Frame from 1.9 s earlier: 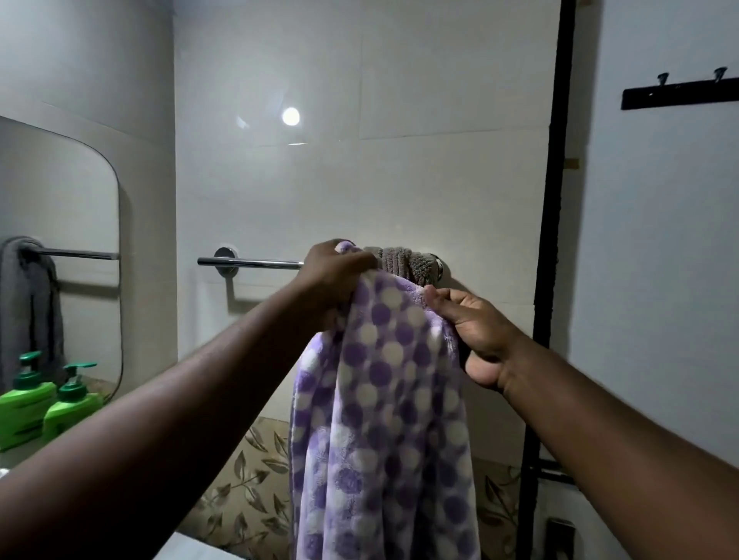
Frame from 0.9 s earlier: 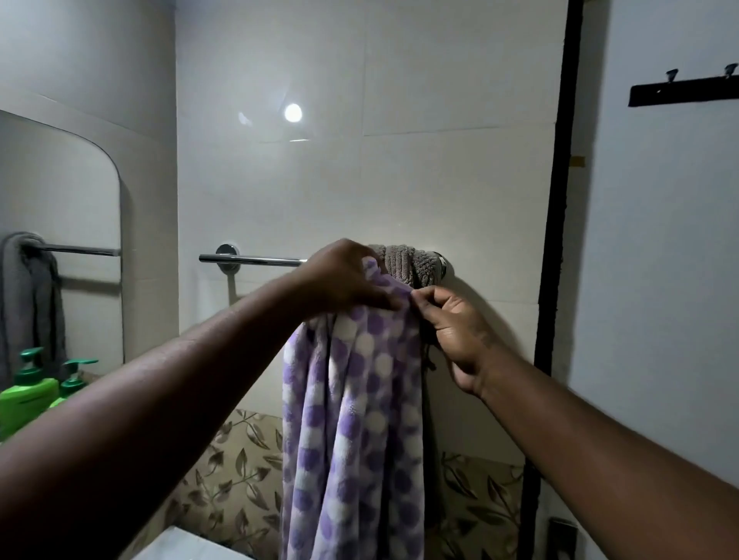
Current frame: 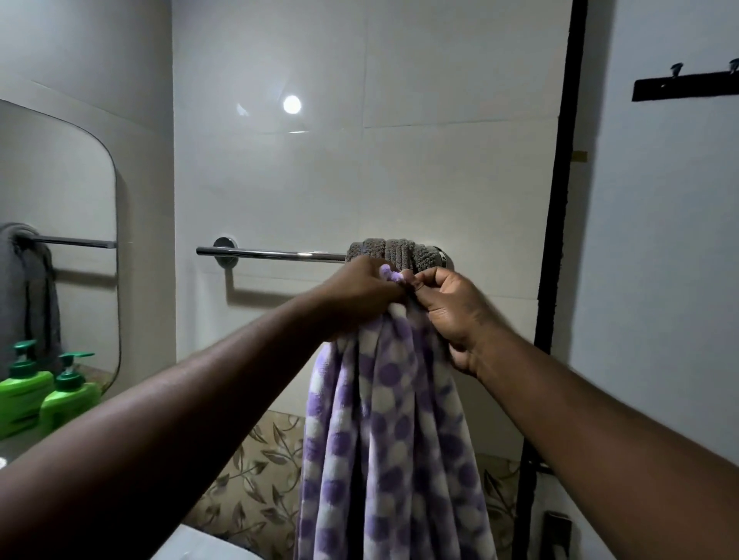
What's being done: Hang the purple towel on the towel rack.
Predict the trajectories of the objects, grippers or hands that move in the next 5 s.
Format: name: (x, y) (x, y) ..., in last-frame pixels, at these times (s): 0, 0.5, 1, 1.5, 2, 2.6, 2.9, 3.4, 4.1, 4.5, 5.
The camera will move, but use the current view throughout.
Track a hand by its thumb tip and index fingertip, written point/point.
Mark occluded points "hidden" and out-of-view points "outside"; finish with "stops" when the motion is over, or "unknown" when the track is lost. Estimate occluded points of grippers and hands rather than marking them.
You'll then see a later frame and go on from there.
purple polka-dot towel: (390, 433) (380, 431) (382, 427) (374, 417) (375, 419) (380, 419) (380, 424) (385, 426) (401, 519) (392, 540) (381, 546)
left hand: (400, 287)/(395, 296) (429, 304)/(396, 308) (398, 287)/(383, 281) (387, 253)/(363, 265) (391, 260)/(378, 271) (401, 297)/(403, 287) (400, 283)/(395, 275) (392, 300)/(390, 302) (414, 390)/(418, 381) (381, 411)/(385, 393) (395, 422)/(394, 413)
right hand: (401, 272)/(407, 282) (406, 279)/(410, 288) (408, 293)/(413, 299) (416, 304)/(412, 313) (412, 292)/(409, 299) (402, 298)/(417, 284) (417, 302)/(418, 308) (410, 304)/(411, 310) (392, 372)/(398, 380) (416, 418)/(418, 428) (422, 422)/(421, 428)

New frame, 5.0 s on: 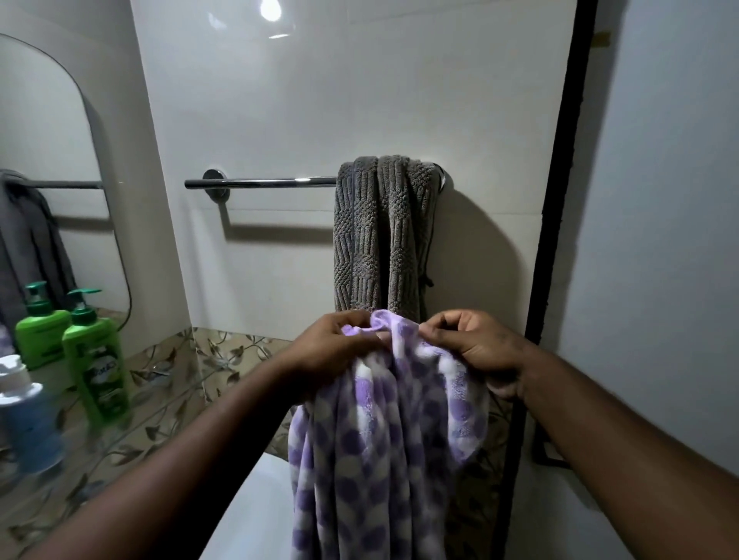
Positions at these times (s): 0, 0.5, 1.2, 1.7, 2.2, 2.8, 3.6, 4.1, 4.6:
purple polka-dot towel: (379, 439) (376, 433) (394, 411) (396, 414) (402, 405) (394, 411) (400, 433) (406, 434) (411, 438)
left hand: (390, 335)/(390, 329) (361, 316)/(366, 317) (394, 306)/(400, 306) (387, 299)/(383, 302) (399, 292)/(402, 281) (387, 306)/(384, 304) (403, 322)/(390, 321) (406, 327)/(400, 323) (397, 340)/(401, 322)
right hand: (416, 334)/(416, 340) (439, 361)/(431, 358) (408, 315)/(418, 320) (427, 300)/(433, 305) (442, 268)/(447, 272) (411, 289)/(416, 291) (411, 306)/(412, 306) (405, 322)/(404, 320) (403, 337)/(403, 326)

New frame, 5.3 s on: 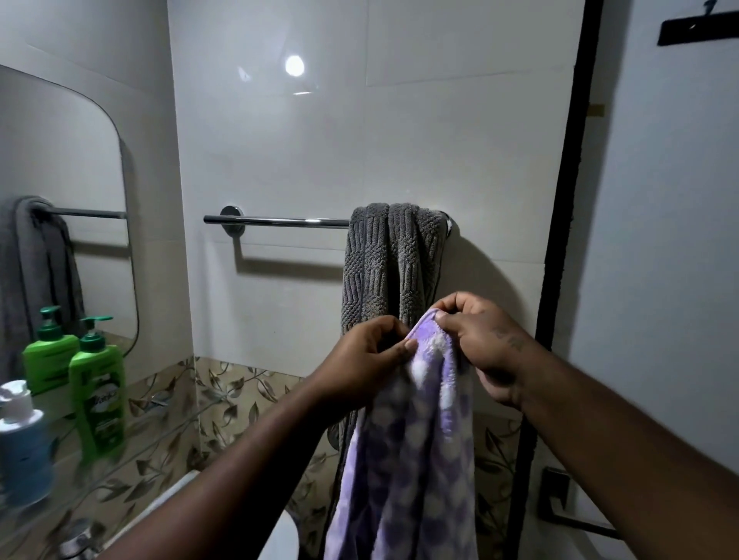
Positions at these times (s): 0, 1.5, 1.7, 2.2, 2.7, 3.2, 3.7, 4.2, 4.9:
purple polka-dot towel: (410, 450) (403, 427) (404, 433) (386, 449) (404, 448) (388, 432) (389, 454) (401, 437) (389, 422)
left hand: (415, 340)/(413, 349) (380, 329)/(361, 360) (386, 346)/(351, 354) (403, 342)/(367, 355) (392, 396)/(341, 410) (368, 361)/(346, 370) (398, 340)/(379, 357) (351, 399)/(357, 375) (279, 377)/(263, 374)
right hand: (434, 318)/(427, 319) (429, 273)/(431, 295) (419, 268)/(447, 302) (384, 347)/(385, 344) (391, 312)/(391, 315) (444, 325)/(438, 325) (373, 365)/(377, 353) (401, 327)/(409, 327) (456, 292)/(460, 290)

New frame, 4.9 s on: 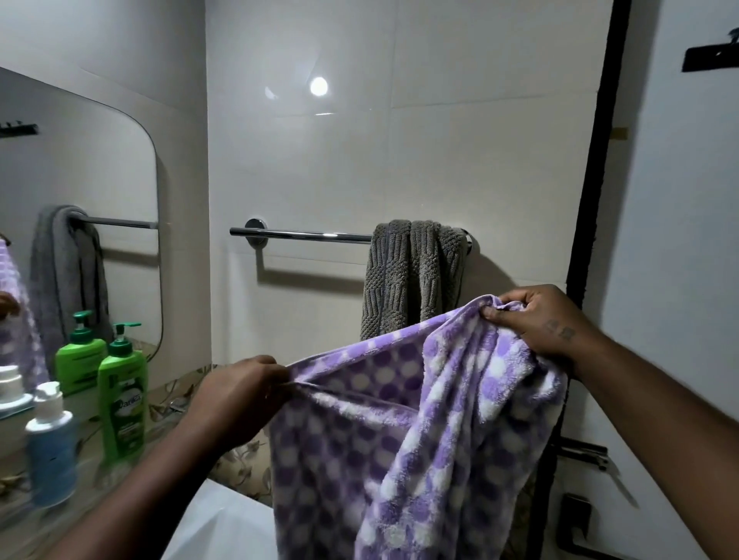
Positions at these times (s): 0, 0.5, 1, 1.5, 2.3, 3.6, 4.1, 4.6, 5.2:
purple polka-dot towel: (410, 439) (416, 442) (430, 441) (416, 441) (433, 446) (437, 428) (470, 410) (457, 414) (428, 407)
left hand: (301, 389)/(285, 385) (253, 372)/(268, 373) (266, 389)/(256, 389) (247, 331)/(249, 330) (434, 326)/(426, 332) (439, 336)/(429, 323) (397, 398)/(403, 403) (368, 356)/(363, 336) (340, 278)/(324, 300)
right hand: (479, 310)/(483, 308) (492, 304)/(494, 300) (525, 300)/(533, 298) (525, 331)/(543, 332) (440, 329)/(443, 315) (484, 284)/(491, 273) (515, 240)/(522, 229) (559, 274)/(563, 260) (543, 295)/(546, 284)

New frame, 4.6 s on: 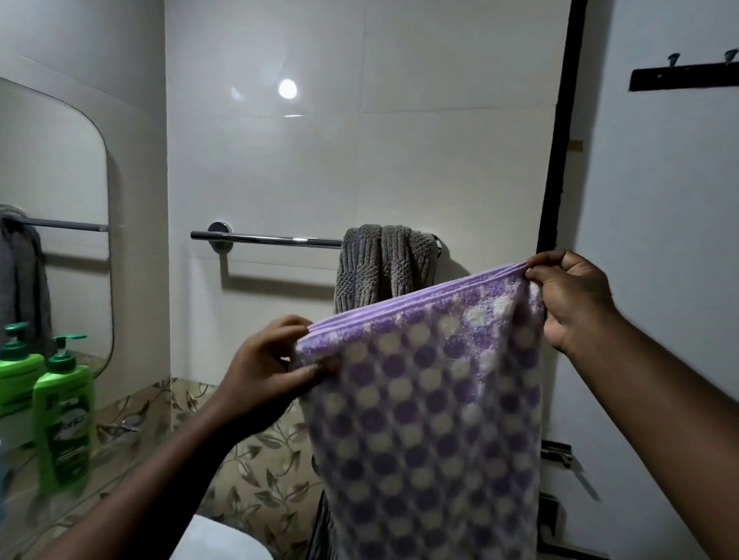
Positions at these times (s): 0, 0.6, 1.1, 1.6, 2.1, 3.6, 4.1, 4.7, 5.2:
purple polka-dot towel: (430, 421) (400, 416) (387, 438) (429, 398) (389, 404) (277, 320) (277, 317) (262, 339) (267, 338)
left hand: (337, 365)/(333, 345) (308, 284)/(292, 307) (403, 280)/(398, 307) (431, 294)/(415, 204) (434, 238)/(398, 233) (269, 233)/(258, 222) (263, 262)/(270, 255) (243, 314)/(246, 295) (301, 288)/(289, 263)
right hand: (525, 279)/(528, 265) (510, 299)/(513, 289) (421, 288)/(402, 276) (433, 283)/(432, 238) (445, 257)/(449, 259) (224, 225)/(245, 250) (243, 235)/(253, 266) (257, 283)/(243, 238) (342, 267)/(350, 237)

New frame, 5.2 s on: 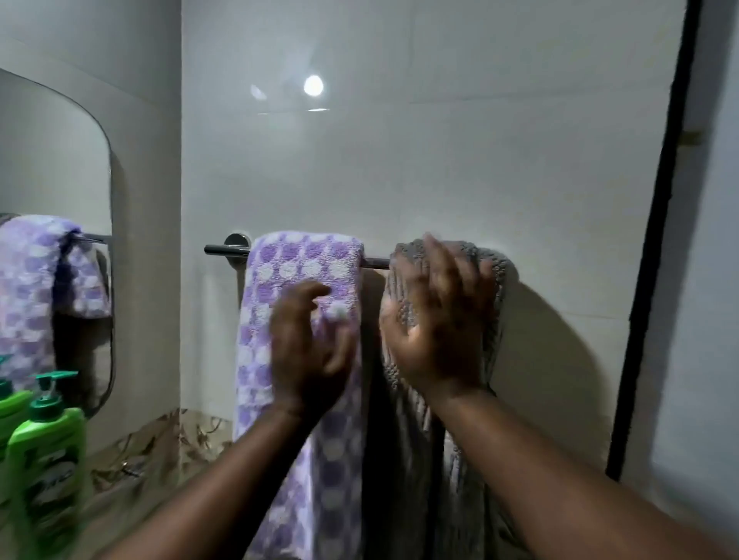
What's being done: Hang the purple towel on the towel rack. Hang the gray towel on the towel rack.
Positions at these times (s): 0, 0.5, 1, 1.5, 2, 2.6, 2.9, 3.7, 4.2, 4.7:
gray textured towel: (430, 421) (465, 393) (482, 376) (541, 462) (522, 528) outside outside outside outside outside
left hand: (341, 322)/(327, 289) (444, 306)/(426, 293) (552, 471)/(491, 383) (461, 374)/(480, 348) (381, 348)/(403, 313) (556, 382)/(526, 386) (440, 373)/(424, 406) (633, 414)/(537, 421) (575, 427)/(499, 422) (607, 401)/(546, 347)
right hand: (396, 295)/(406, 257) (459, 340)/(487, 308) (465, 374)/(488, 365) (534, 436)/(521, 440) outside (546, 436)/(503, 390) (564, 366)/(563, 358) (550, 372)/(558, 405) (547, 345)/(547, 381) (553, 385)/(561, 377)

